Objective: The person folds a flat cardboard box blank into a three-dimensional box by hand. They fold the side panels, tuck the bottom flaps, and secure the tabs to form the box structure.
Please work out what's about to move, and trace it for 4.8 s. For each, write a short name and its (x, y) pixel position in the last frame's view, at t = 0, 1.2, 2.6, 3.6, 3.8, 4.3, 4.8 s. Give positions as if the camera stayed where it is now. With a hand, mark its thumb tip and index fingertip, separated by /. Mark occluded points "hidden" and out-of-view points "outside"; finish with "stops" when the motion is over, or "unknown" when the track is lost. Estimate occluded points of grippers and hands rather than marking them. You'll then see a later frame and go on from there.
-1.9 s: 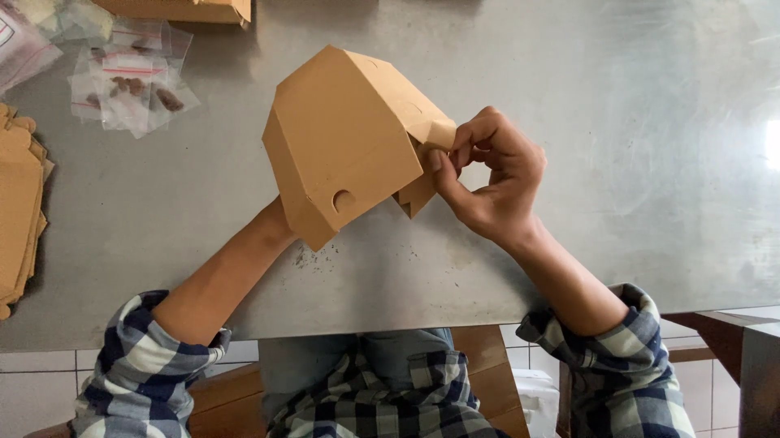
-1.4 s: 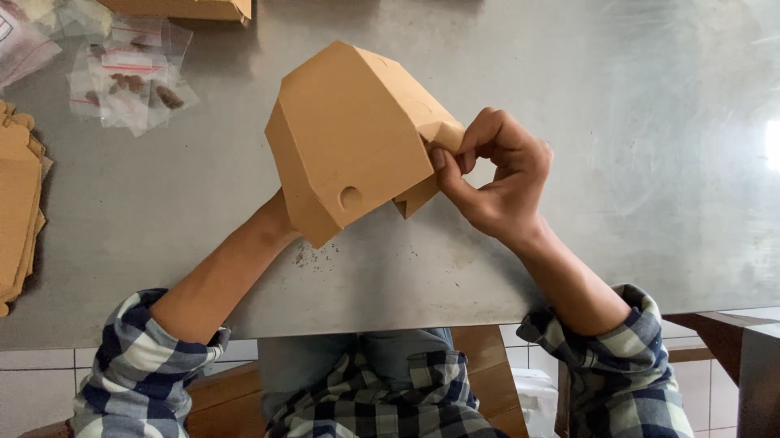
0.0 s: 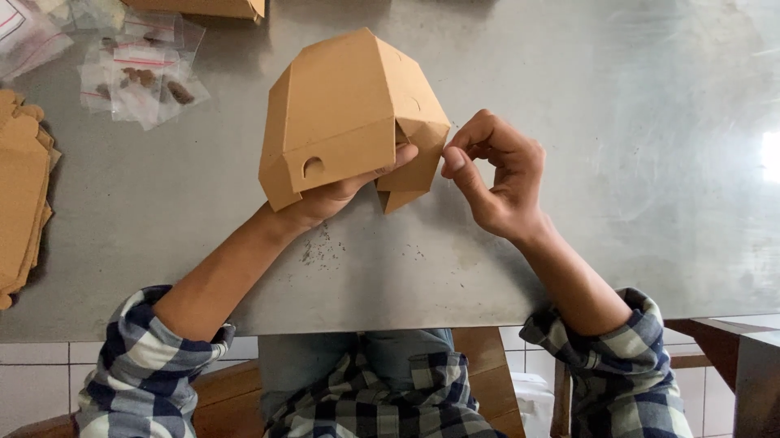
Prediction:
brown cardboard box: (353, 119) (354, 98) (341, 74) (351, 91) (351, 97) (353, 94) (364, 94)
left hand: (387, 158)/(389, 130) (397, 138)/(382, 109) (365, 93)/(356, 68) (388, 118)/(393, 123) (392, 135)/(393, 139) (407, 132)/(407, 136) (390, 147)/(416, 135)
right hand: (449, 148)/(449, 157) (416, 190)/(427, 180) (460, 137)/(459, 109) (439, 169)/(440, 155) (442, 162)/(455, 157) (430, 155)/(446, 161) (440, 156)/(456, 152)

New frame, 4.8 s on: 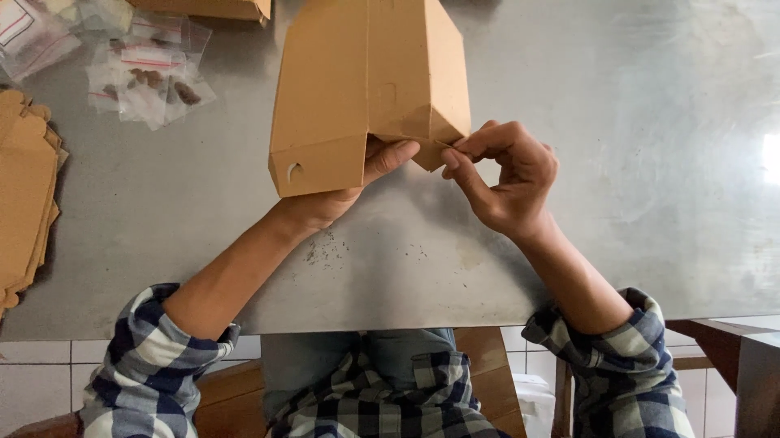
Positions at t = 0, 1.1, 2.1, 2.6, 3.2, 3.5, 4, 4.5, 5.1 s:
brown cardboard box: (369, 92) (349, 85) (377, 107) (452, 64) (443, 75) (441, 72) (435, 78) (429, 78) (386, 83)
left hand: (395, 145)/(420, 133) (375, 153)/(361, 153) (409, 169)/(413, 152) (424, 185)/(444, 151) (347, 81)/(331, 85) (333, 89)/(339, 72) (339, 79)/(336, 82) (327, 106)/(327, 101) (422, 161)/(406, 148)
right hand: (443, 154)/(460, 151) (459, 129)/(483, 103) (418, 194)/(412, 144) (515, 89)/(507, 84) (508, 96)/(500, 82) (505, 95)/(493, 86) (497, 104)/(491, 116) (501, 109)/(493, 118) (469, 131)/(457, 136)

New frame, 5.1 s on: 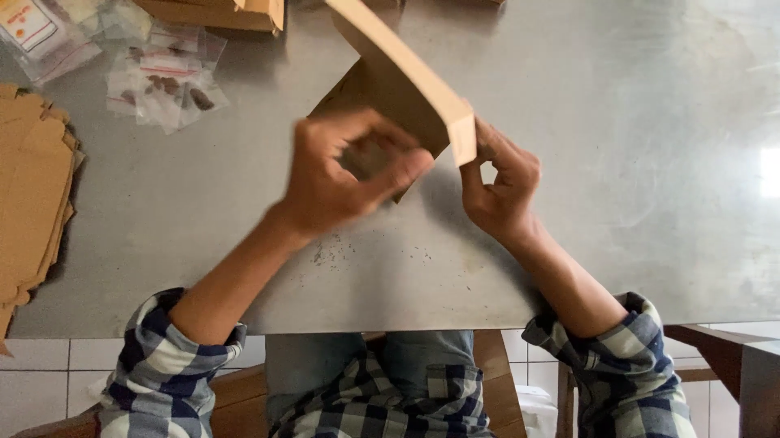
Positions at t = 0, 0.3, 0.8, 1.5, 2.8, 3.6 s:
brown cardboard box: (392, 92) (383, 99) (383, 96) (376, 103) (361, 112) (367, 107)
left hand: (427, 164)/(412, 153) (428, 162)/(419, 160) (418, 137)/(412, 137) (436, 158)/(434, 156) (433, 162)/(428, 156) (433, 175)/(425, 160)
right hand: (471, 138)/(460, 142) (461, 143)/(454, 114) (471, 140)/(476, 130) (450, 148)/(455, 145) (440, 155)/(452, 146) (433, 159)/(447, 152)

